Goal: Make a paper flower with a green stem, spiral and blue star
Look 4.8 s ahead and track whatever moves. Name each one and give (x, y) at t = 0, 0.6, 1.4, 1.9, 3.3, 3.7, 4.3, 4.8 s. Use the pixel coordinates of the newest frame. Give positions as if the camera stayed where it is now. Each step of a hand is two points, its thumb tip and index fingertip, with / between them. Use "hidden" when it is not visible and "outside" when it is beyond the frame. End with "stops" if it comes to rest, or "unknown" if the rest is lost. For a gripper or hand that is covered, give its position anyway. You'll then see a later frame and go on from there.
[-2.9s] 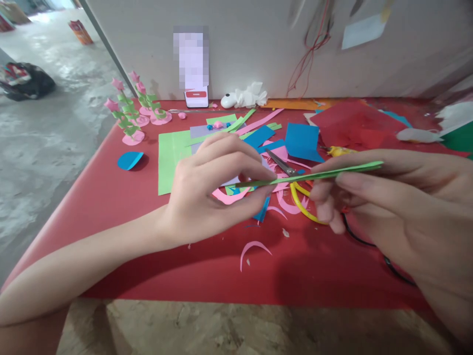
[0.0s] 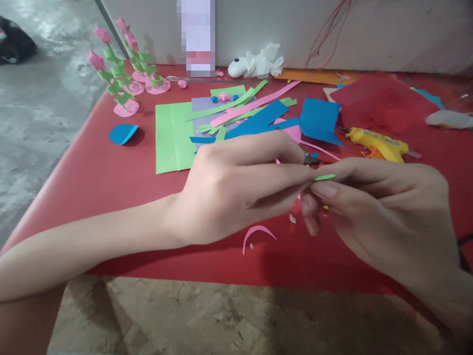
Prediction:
folded green paper strip: (318, 178) (326, 175) (316, 164) (320, 180) (333, 186) (340, 182) (325, 187) (323, 193)
left hand: (308, 181)/(313, 192) (294, 175)/(300, 178) (303, 169)/(335, 174) (307, 178)/(332, 192) (336, 203)/(356, 203) (317, 180)/(317, 198) (316, 202)/(308, 207) (322, 191)/(356, 177)
right hand: (306, 182)/(307, 199) (311, 181)/(325, 205) (322, 173)/(318, 162) (325, 189)/(330, 182) (399, 179)/(388, 186) (381, 198)/(355, 208) (366, 200)/(338, 185) (353, 204)/(346, 204)

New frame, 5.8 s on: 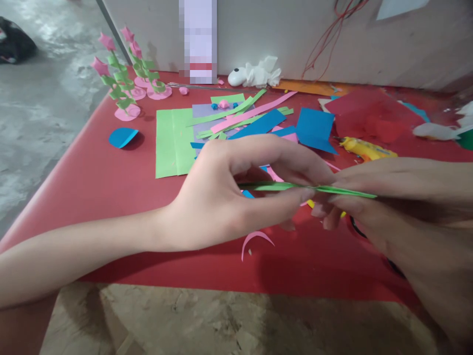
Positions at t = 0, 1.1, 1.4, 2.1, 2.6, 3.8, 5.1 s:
folded green paper strip: (310, 188) (280, 175) (261, 174) (256, 179) (260, 182) stops
yellow hot glue gun: (371, 151) (371, 151) (371, 151) (371, 151) (376, 157) outside (405, 133)
left hand: (313, 192)/(332, 191) (278, 178)/(286, 178) (266, 180)/(269, 180) (264, 184)/(265, 183) (266, 186)/(264, 186) stops
right hand: (327, 185)/(314, 190) (281, 177)/(280, 174) (266, 177)/(267, 177) (258, 180)/(258, 179) (379, 161)/(381, 160) (463, 154)/(452, 151) (405, 133)/(381, 141)

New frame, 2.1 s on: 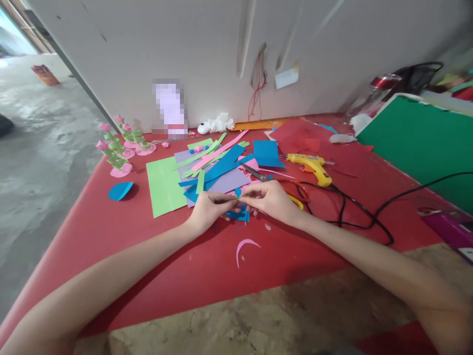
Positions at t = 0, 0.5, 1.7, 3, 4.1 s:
yellow hot glue gun: (313, 166) (311, 164) (357, 146) (318, 147) (320, 160)
right hand: (235, 200)/(236, 199) (314, 167)/(317, 165) (347, 155)/(345, 154) (318, 148)/(310, 153) (316, 175)/(317, 172)

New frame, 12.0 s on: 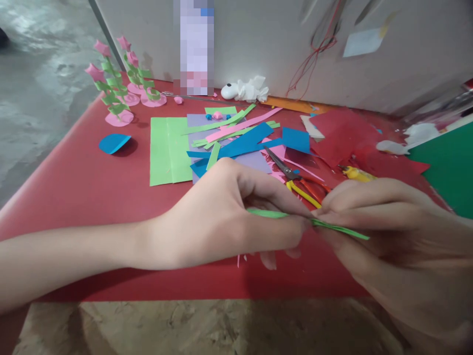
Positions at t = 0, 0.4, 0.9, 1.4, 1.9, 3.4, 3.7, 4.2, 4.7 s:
folded green paper strip: (308, 220) (307, 214) (307, 212) (301, 196) (301, 205) (366, 236) (362, 237) (355, 230) (350, 225)
left hand: (297, 231)/(314, 241) (299, 223)/(311, 236) (307, 220)/(313, 237) (308, 208)/(337, 225) (320, 213)/(324, 217) (315, 217)/(336, 236) (309, 212)/(320, 217) (312, 197)/(311, 215) (307, 186)/(283, 219)
right hand: (313, 219)/(331, 226) (314, 220)/(325, 217) (318, 217)/(335, 227) (329, 208)/(329, 220) (328, 216)/(334, 219) (315, 224)/(335, 208) (310, 224)/(326, 209) (305, 225)/(316, 205) (297, 224)/(308, 201)

